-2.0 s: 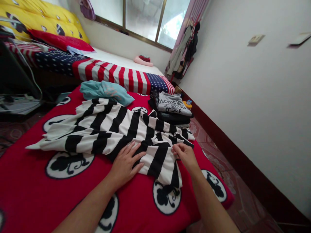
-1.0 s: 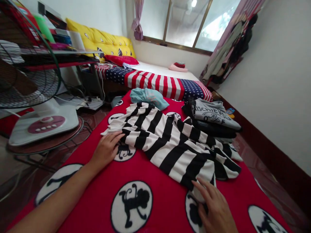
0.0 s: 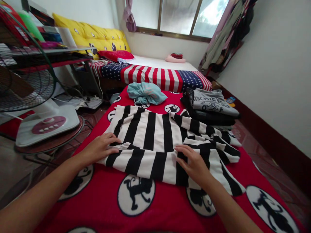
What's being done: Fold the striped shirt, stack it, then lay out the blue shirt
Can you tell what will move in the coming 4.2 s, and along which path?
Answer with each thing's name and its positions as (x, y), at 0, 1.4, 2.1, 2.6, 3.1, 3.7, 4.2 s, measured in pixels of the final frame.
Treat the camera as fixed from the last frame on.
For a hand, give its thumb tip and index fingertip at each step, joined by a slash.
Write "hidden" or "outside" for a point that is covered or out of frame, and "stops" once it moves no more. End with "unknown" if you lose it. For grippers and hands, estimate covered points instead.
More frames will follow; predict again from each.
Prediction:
black and white striped shirt: (160, 144) (148, 139) (151, 141) (153, 143) (155, 143) (147, 142) (149, 137)
left hand: (118, 146)/(120, 141) (178, 164)/(192, 167) (120, 142)/(126, 131) (123, 136)/(116, 126) (142, 141)/(142, 133) (173, 141)/(177, 141) (174, 141)/(176, 142)
right hand: (180, 158)/(175, 152) (269, 126)/(268, 132) (211, 155)/(209, 152) (214, 160)/(206, 153) (196, 168)/(192, 166) (190, 163)/(185, 149) (191, 167)/(188, 152)

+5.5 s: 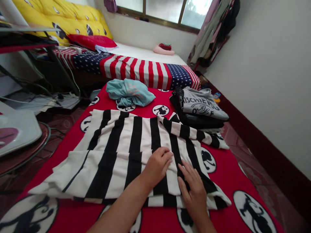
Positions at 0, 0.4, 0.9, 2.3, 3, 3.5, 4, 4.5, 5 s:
left hand: (170, 160)/(174, 156) (153, 178)/(157, 179) (153, 181)/(155, 165) (174, 173)/(176, 155) (172, 189)/(173, 157) (169, 184)/(172, 160) (165, 177)/(169, 163) (163, 175)/(169, 164) (146, 147)/(151, 145)
right hand: (181, 179)/(178, 165) (174, 162)/(175, 155) (165, 144)/(166, 148) (177, 143)/(173, 141) (194, 180)/(195, 165) (214, 145)/(216, 135) (259, 154)/(258, 151) (176, 145)/(174, 135) (174, 139)/(172, 137)

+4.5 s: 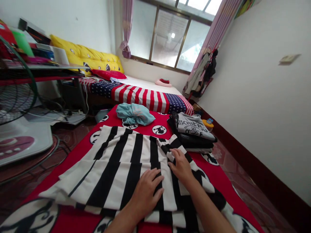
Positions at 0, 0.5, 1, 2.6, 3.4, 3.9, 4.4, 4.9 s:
black and white striped shirt: (134, 168) (137, 170) (135, 171) (136, 182) (135, 184) (135, 179) stops
left hand: (160, 189)/(166, 178) (146, 160)/(150, 159) (121, 134)/(126, 127) (157, 153)/(160, 150) (146, 153)/(148, 147) (122, 155)/(123, 145) (111, 141)/(108, 139) (128, 152)/(133, 146)
right hand: (173, 161)/(170, 151) (170, 155)/(169, 153) (171, 154)/(169, 153) (185, 149)/(185, 151) (163, 160)/(161, 154) (162, 168)/(161, 159) (186, 160)/(185, 156) (194, 165)/(192, 161)

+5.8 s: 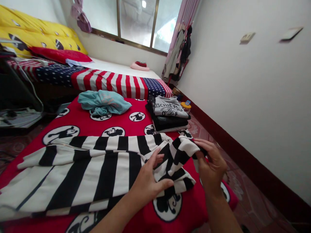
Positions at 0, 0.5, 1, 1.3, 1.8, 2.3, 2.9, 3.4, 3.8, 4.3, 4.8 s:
black and white striped shirt: (108, 172) (113, 168) (109, 169) (113, 168) (114, 168) (114, 167) (106, 168) (106, 167) (106, 168) (112, 172) (120, 167)
left hand: (171, 181)/(161, 148) (74, 154)/(74, 145) (89, 164)/(89, 153) (70, 156)/(67, 150) (56, 172)/(55, 155) (72, 142)/(61, 137) (136, 154)/(140, 147) (144, 156)/(144, 145) (144, 156)/(144, 145) (146, 157)/(145, 145) (115, 152)/(110, 141)
right hand: (195, 149)/(193, 144) (174, 142)/(172, 139) (154, 137)/(151, 128) (161, 133)/(158, 137) (152, 141)/(153, 140) (153, 138)/(156, 138) (158, 155)/(152, 151) (166, 135)/(163, 131) (168, 135)/(165, 136) (154, 137)/(150, 132) (141, 151)/(138, 143)

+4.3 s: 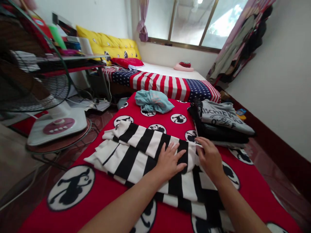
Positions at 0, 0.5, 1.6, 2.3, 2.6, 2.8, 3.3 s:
black and white striped shirt: (153, 165) (160, 163) (164, 169) (188, 168) (191, 174) (192, 176) (186, 174)
left hand: (187, 164)/(186, 151) (158, 148)/(154, 136) (125, 138)/(125, 133) (186, 137)/(181, 133) (191, 160)/(192, 147) (192, 169)/(196, 155) (186, 156)/(184, 143)
right hand: (199, 146)/(194, 138) (181, 155)/(178, 146) (155, 161)/(158, 144) (195, 148)/(192, 143) unknown

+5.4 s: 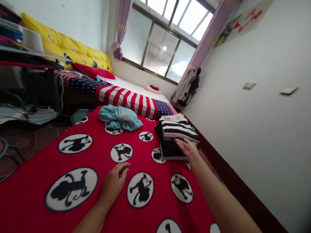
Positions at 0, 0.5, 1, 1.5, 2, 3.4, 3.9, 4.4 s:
light blue shirt: (120, 118) (120, 118) (120, 118) (120, 118) (120, 118) (121, 127) (114, 167) (111, 177)
left hand: (128, 168)/(130, 165) (128, 170)/(133, 170) (128, 171)/(133, 169) (128, 171)/(133, 169) (129, 169)/(134, 168) (121, 145)/(124, 144) (101, 156)/(94, 144) (123, 207)/(131, 187)
right hand: (181, 137)/(179, 140) (155, 160)/(154, 160) (154, 161)/(152, 161) (153, 161)/(152, 161) (150, 159)/(149, 159) (147, 151)/(146, 150) (151, 154)/(149, 153) (137, 165)/(141, 156)

